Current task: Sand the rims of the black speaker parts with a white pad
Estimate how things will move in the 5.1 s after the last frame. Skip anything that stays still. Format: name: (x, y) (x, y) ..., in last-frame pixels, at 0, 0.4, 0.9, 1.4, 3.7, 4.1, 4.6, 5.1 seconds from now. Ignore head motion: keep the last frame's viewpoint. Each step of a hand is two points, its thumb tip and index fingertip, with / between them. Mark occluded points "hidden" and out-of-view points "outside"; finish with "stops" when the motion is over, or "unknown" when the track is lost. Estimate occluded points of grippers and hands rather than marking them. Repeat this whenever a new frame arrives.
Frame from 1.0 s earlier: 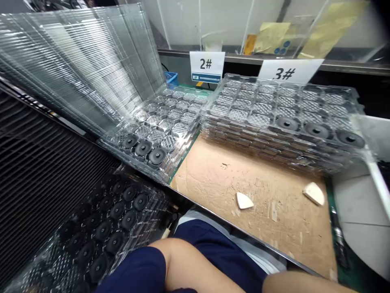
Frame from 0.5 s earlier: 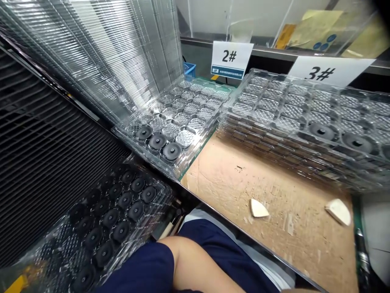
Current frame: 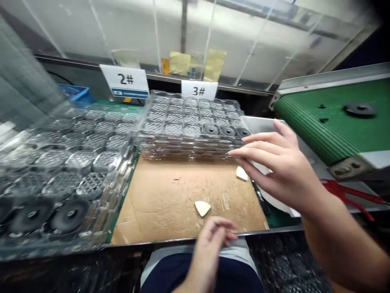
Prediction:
black speaker part: (360, 110) (365, 111) (311, 152) (251, 197) (227, 211) (203, 262) (181, 242) (162, 231)
left hand: (227, 229)/(235, 228) (165, 203)/(167, 193) (164, 207)/(170, 199) (164, 212)/(163, 207) (138, 249)/(144, 232) (213, 283)/(211, 244) (190, 256)/(181, 226) (161, 236)/(167, 216)
right hand: (245, 158)/(236, 159) (355, 77)/(366, 102) unknown

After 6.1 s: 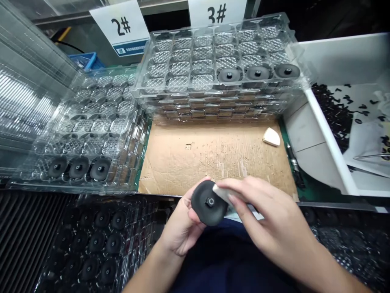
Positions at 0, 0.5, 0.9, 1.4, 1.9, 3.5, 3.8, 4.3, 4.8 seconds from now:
black speaker part: (210, 203) (198, 198) (190, 195) (183, 197) (200, 209) hidden (181, 183) (184, 191) (198, 203)
white triangular sanding pad: (222, 193) (179, 196) (215, 190) (174, 175) hidden hidden (209, 186) (172, 172) (178, 191)
right hand: (228, 204)/(210, 197) (206, 192)/(187, 195) (215, 188)/(209, 184) (184, 191)/(171, 186) (207, 188)/(189, 197) (200, 173)/(185, 176) (213, 181)/(207, 179) (181, 184)/(170, 178) (206, 182)/(188, 188)

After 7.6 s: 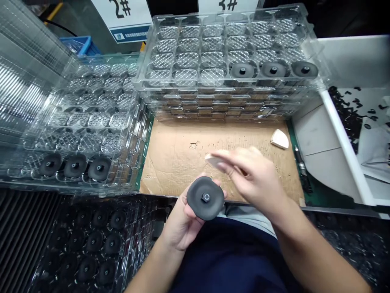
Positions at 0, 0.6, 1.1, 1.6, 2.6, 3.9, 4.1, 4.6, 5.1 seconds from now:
black speaker part: (205, 198) (199, 190) (209, 200) (210, 200) (210, 200) (136, 182) (17, 164) (26, 167) (26, 167)
white triangular sanding pad: (215, 162) (196, 210) (221, 188) (183, 196) (224, 170) (224, 170) (224, 170) (224, 170) (219, 172)
left hand: (197, 209)/(209, 180) (201, 202)/(202, 176) (202, 215)/(206, 178) unknown
right hand: (219, 169)/(206, 163) (206, 206)/(187, 201) (233, 199)/(212, 191) (213, 195)/(190, 192) (222, 197)/(216, 185) (245, 165)/(240, 162) (243, 166)/(238, 163) (243, 166)/(237, 163) (216, 174)/(214, 162)

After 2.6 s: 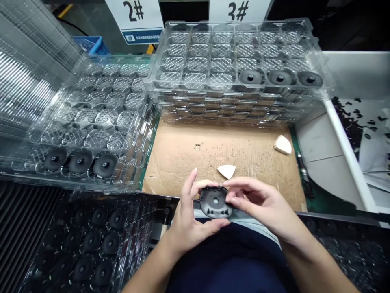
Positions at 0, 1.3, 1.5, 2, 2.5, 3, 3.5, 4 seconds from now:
black speaker part: (216, 201) (140, 180) (23, 156) (30, 159) stops
white triangular sanding pad: (227, 171) (227, 171) (227, 171) (227, 171) (223, 174) (242, 175) stops
left hand: (226, 224)/(194, 171) (117, 185)/(126, 196) (2, 162)/(13, 164) outside/(6, 191) (171, 221)/(182, 218) (207, 162)/(215, 163) stops
right hand: (230, 198)/(224, 186) (249, 168)/(244, 166) (247, 169)/(241, 166) (247, 169)/(241, 167) (221, 176)/(219, 164) (244, 175)/(240, 165) outside unknown

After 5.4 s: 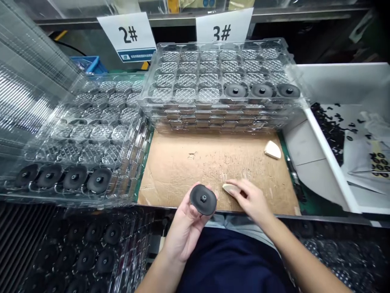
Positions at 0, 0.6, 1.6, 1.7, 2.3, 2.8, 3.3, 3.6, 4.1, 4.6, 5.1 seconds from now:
white triangular sanding pad: (231, 190) (213, 233) (209, 189) (234, 181) (206, 212) (230, 193) (212, 212) (249, 193) (203, 228) (229, 182) (252, 197)
black speaker part: (203, 199) (203, 208) (213, 221) (210, 221) (209, 209) (202, 201) (198, 199) (206, 202) (203, 208) (200, 214) (209, 207)
left hand: (196, 205)/(199, 185) (209, 221)/(208, 186) (209, 234)/(219, 199) (201, 238)/(212, 194) (202, 228)/(208, 190) (208, 222)/(193, 182) (214, 220)/(191, 186) (211, 227)/(198, 185) unknown
right hand: (230, 188)/(224, 184) (214, 224)/(198, 218) (225, 198)/(207, 194) (233, 182)/(223, 174) (239, 218)/(214, 214) (227, 191)/(220, 186) (216, 209)/(201, 204) (245, 201)/(235, 185) (219, 229)/(198, 224) (231, 184)/(220, 177) (246, 202)/(236, 187)

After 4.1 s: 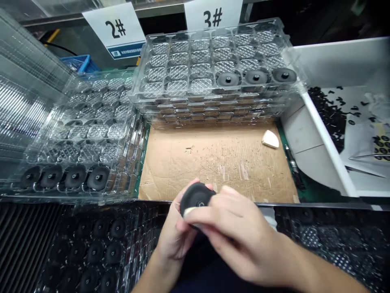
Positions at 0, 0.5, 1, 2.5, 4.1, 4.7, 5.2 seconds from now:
white triangular sanding pad: (193, 216) (224, 172) (243, 184) hidden (218, 170) (190, 213) (215, 190)
black speaker part: (197, 199) (194, 204) (204, 198) (202, 205) (188, 202) (189, 193) (203, 200)
right hand: (208, 216)/(188, 213) (224, 174)/(214, 168) (237, 190)/(226, 176) (218, 195)/(198, 195) (220, 175)/(208, 173) (191, 205)/(177, 204) (222, 194)/(204, 191)

